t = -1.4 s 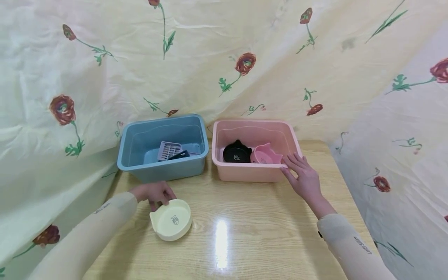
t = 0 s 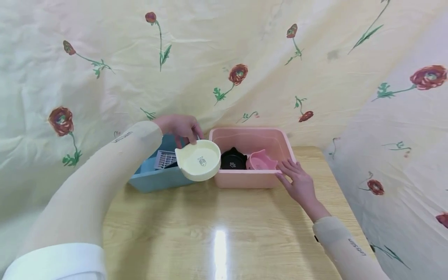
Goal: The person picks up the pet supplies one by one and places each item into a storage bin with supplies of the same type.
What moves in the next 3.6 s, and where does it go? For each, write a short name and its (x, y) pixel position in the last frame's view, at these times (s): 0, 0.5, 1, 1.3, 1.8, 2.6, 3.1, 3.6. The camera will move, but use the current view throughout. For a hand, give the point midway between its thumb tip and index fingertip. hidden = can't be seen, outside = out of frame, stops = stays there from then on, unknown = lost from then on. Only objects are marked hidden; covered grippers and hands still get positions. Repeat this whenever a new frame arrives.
cream cat-shaped pet bowl: (199, 159) (220, 145) (230, 150) (232, 154) (232, 160) (229, 164) stops
left hand: (208, 144) (228, 130) (237, 135) (239, 141) (239, 145) (240, 149) (239, 145) (228, 135)

